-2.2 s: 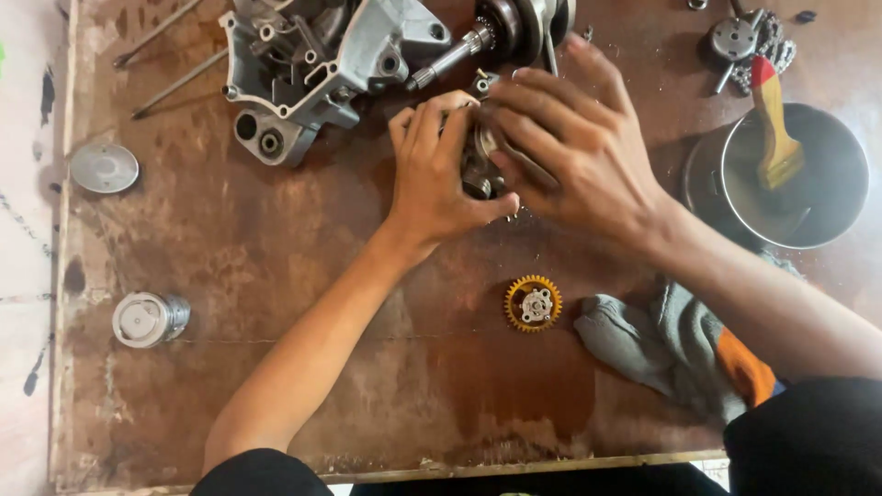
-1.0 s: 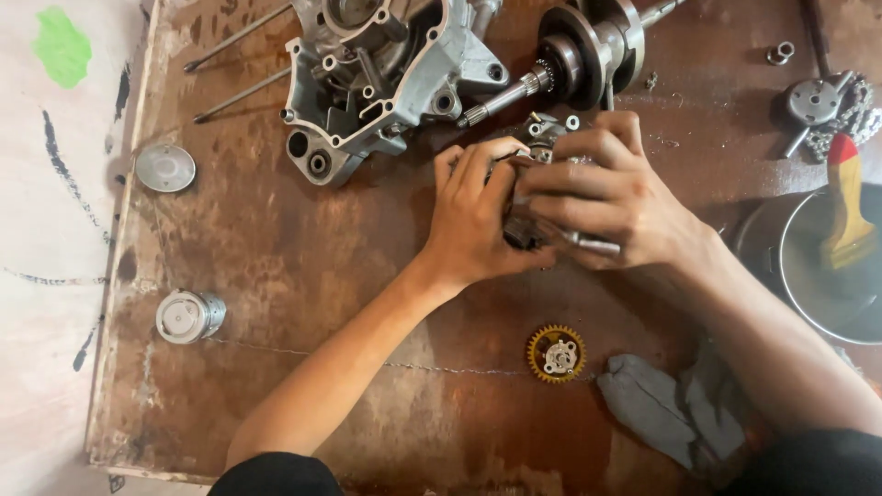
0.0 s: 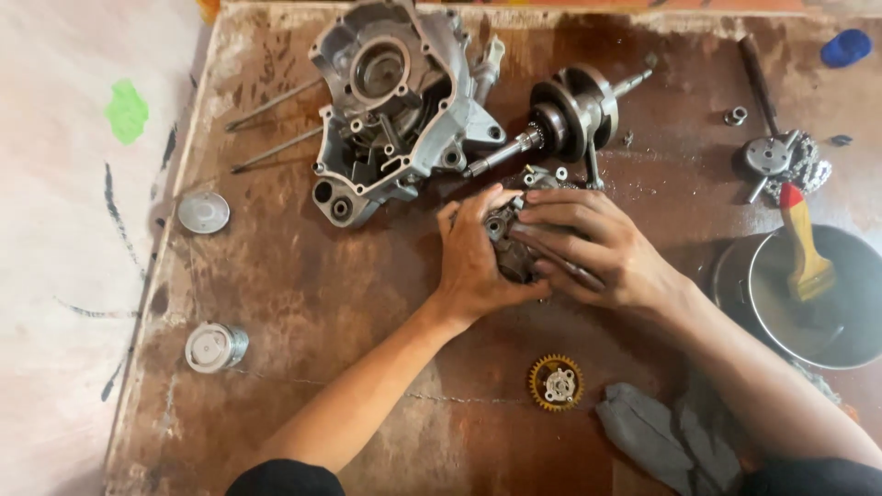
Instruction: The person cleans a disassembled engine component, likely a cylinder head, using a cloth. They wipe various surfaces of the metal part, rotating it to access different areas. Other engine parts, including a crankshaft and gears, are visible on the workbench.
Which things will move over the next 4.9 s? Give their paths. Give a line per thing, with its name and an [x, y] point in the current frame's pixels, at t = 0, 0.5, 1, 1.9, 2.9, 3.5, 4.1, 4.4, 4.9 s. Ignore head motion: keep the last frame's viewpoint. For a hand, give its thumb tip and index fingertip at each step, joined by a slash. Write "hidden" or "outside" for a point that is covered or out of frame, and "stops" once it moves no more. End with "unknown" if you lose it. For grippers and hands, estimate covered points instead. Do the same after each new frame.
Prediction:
metal carburetor with round cap: [515, 234] [516, 239] [517, 247] [519, 241] [515, 241] [511, 240] [523, 247] [539, 241] [536, 238]
folded gray-brown sanding cloth: [557, 256] [553, 266] [558, 285] [554, 266] [548, 259] [543, 258] [566, 270] [761, 241] [802, 254]
left hand: [551, 283]/[501, 191] [551, 285]/[506, 198] [557, 294]/[517, 203] [557, 294]/[518, 206] [549, 289]/[508, 205] [548, 285]/[509, 211] [555, 296]/[525, 220] [558, 293]/[539, 223] [555, 292]/[527, 215]
right hand: [540, 260]/[524, 231] [530, 255]/[527, 236] [546, 293]/[546, 259] [551, 285]/[527, 246] [539, 271]/[519, 215] [534, 281]/[515, 229] [565, 280]/[538, 250] [692, 267]/[674, 229] [740, 306]/[742, 297]

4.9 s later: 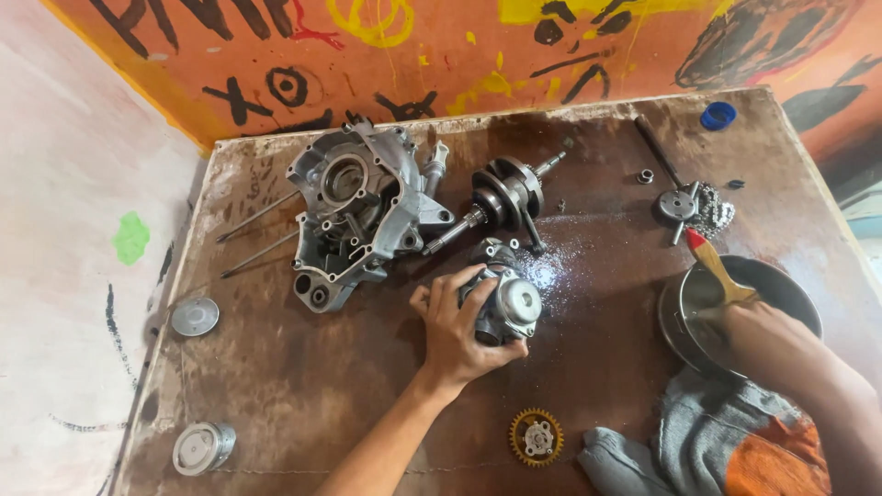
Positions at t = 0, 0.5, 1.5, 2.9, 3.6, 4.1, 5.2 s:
metal carburetor with round cap: [507, 299] [504, 297] [491, 294] [488, 291] [493, 292] [497, 287] [503, 291]
folded gray-brown sanding cloth: [736, 284] [775, 291] [499, 289] [503, 312] [525, 299] [519, 294] [570, 291]
left hand: [532, 347]/[496, 280] [532, 343]/[490, 275] [522, 322]/[483, 266] [508, 322]/[480, 272] [521, 327]/[481, 269] stops
right hand: [715, 342]/[715, 334] [754, 279]/[747, 255] [513, 316]/[486, 288] [519, 333]/[498, 282] [516, 312]/[503, 271] [528, 332]/[518, 269] [572, 316]/[561, 288]

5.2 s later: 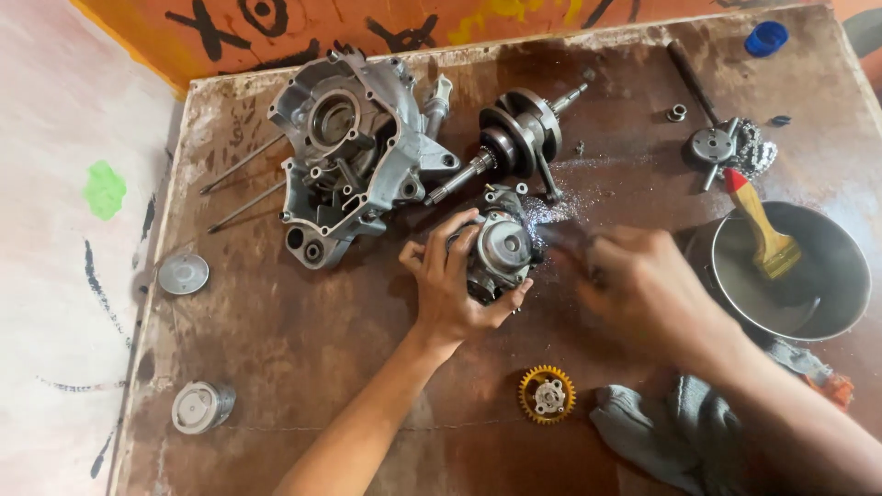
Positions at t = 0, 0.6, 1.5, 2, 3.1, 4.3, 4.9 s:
metal carburetor with round cap: [502, 251] [490, 242] [495, 249] [498, 246] [487, 250] stops
folded gray-brown sanding cloth: [576, 251] [539, 269] [541, 281] [522, 280] [504, 266] [507, 293] [510, 288]
right hand: [576, 279]/[566, 248] [551, 283]/[525, 231] [525, 288]/[513, 262] [517, 299]/[519, 247] [518, 312]/[503, 279] [518, 297]/[488, 255] [517, 282]/[484, 252]

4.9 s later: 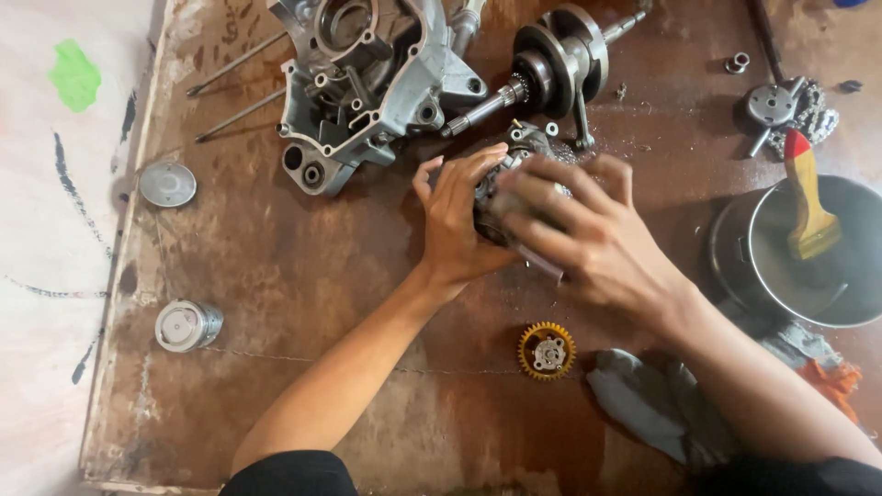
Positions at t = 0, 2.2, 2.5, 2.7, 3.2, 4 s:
metal carburetor with round cap: [507, 190] [509, 178] [510, 177] [513, 173] [495, 180] [512, 172]
folded gray-brown sanding cloth: [529, 234] hidden hidden [621, 218] [539, 189] [572, 179]
left hand: [546, 240]/[500, 156] [536, 213]/[476, 137] [540, 212]/[477, 136] [540, 212]/[485, 138] [532, 209]/[486, 134] [541, 220]/[492, 139]

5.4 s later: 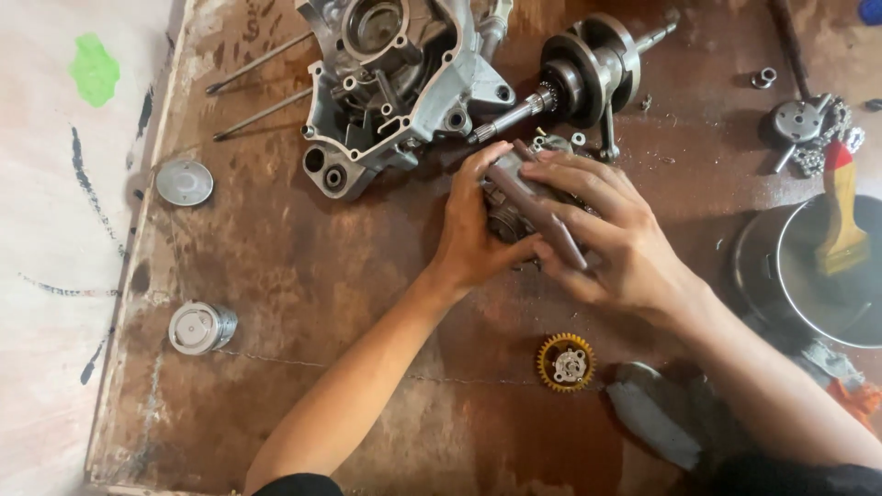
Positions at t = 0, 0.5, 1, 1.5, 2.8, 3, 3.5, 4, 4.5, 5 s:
metal carburetor with round cap: [513, 207] [527, 198] [506, 188] [506, 193] [514, 218] [520, 217] [516, 212] [516, 198] stops
folded gray-brown sanding cloth: [535, 209] [557, 173] [530, 170] [531, 175] [519, 190] [525, 181] [535, 209] [519, 213] [506, 191] [506, 187]
left hand: [551, 233]/[502, 143] [555, 239]/[513, 149] [546, 234]/[493, 139] [547, 243]/[496, 144] [549, 244]/[511, 161] [552, 250]/[513, 160] [551, 243]/[516, 160] [551, 249]/[498, 148] [534, 218]/[481, 137] [533, 219]/[480, 139]
right hand: [545, 231]/[537, 176] [541, 239]/[568, 154] [529, 240]/[534, 164] [522, 238]/[535, 165] [524, 240]/[526, 179] [541, 227]/[529, 189] [543, 246]/[534, 210] [534, 237]/[518, 190] [533, 222]/[513, 176] [528, 219]/[501, 174]

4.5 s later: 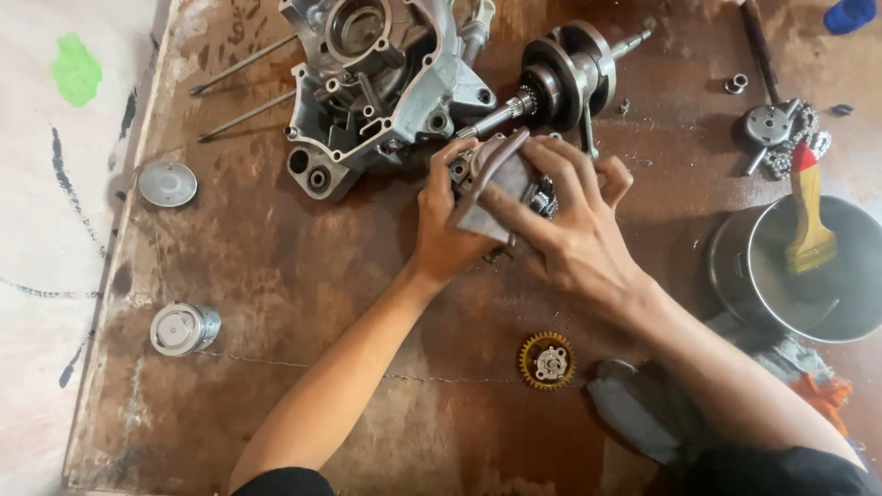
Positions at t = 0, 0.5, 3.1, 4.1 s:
folded gray-brown sanding cloth: [493, 190] [492, 186] hidden [534, 175]
right hand: [520, 221]/[499, 176] [515, 217]/[487, 173] [783, 186]/[785, 152] [521, 200]/[529, 149]

